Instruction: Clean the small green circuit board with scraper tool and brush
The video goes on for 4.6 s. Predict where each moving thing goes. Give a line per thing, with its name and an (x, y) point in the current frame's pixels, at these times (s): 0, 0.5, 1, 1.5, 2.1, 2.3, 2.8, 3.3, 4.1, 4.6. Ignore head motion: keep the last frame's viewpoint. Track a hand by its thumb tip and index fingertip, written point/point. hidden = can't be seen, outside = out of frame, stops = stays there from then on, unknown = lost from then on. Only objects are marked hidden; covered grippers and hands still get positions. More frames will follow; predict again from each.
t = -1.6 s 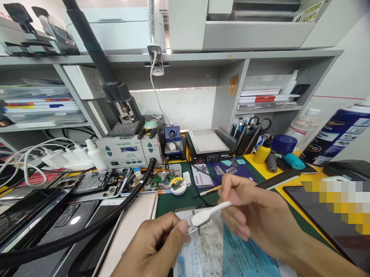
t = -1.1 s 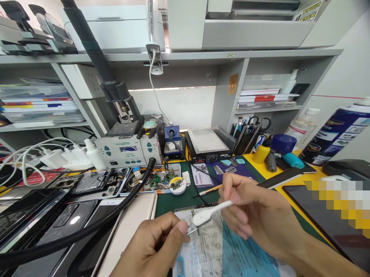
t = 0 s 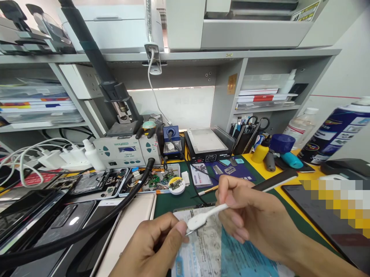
left hand: (186, 220)/(182, 251) (186, 220)/(178, 253) (188, 221)/(182, 252) (187, 219)/(176, 256) (186, 222)/(179, 255) (186, 221)/(178, 254) (187, 222)/(179, 255) (187, 222)/(183, 253) stops
right hand: (226, 198)/(231, 205) (225, 199)/(231, 205) (223, 199)/(227, 205) (222, 199)/(228, 206) (223, 199)/(227, 206) (223, 199)/(228, 206) (223, 200)/(228, 207) (222, 200)/(226, 207) stops

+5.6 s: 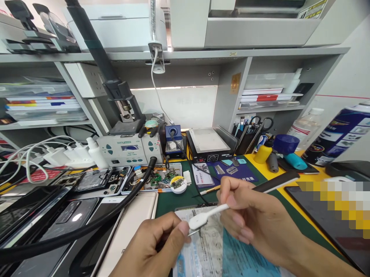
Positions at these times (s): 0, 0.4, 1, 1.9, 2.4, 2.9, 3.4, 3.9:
white toothbrush: (224, 206) (226, 205) (229, 205) stops
right hand: (225, 199)/(230, 203) (227, 197)/(232, 202) (231, 198)/(237, 203) stops

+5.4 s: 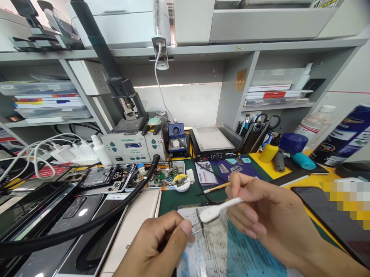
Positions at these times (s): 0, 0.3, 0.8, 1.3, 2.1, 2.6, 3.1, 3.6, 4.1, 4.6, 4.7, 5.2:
left hand: (191, 218)/(189, 247) (193, 219)/(189, 249) (192, 220)/(190, 249) (192, 219)/(188, 251) (194, 221)/(186, 253) (194, 220)/(187, 253) (194, 219)/(188, 252) (193, 222)/(188, 252) (193, 221)/(189, 252) (193, 218)/(188, 251) (193, 219)/(187, 252) (194, 222)/(186, 255)

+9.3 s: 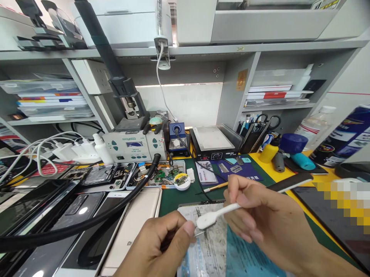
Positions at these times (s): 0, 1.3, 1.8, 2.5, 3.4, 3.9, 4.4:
white toothbrush: (233, 207) (230, 209) (229, 210) (227, 212) (226, 212) (223, 210) (237, 177)
small metal SIM card tray: (198, 232) (197, 234) (197, 234) (196, 235) hidden hidden (189, 215)
right hand: (235, 198)/(241, 206) (233, 200)/(237, 207) (233, 200)/(238, 208) (231, 201)/(236, 210) (230, 204)/(234, 211) (226, 203)/(228, 209) (240, 171)/(226, 173)

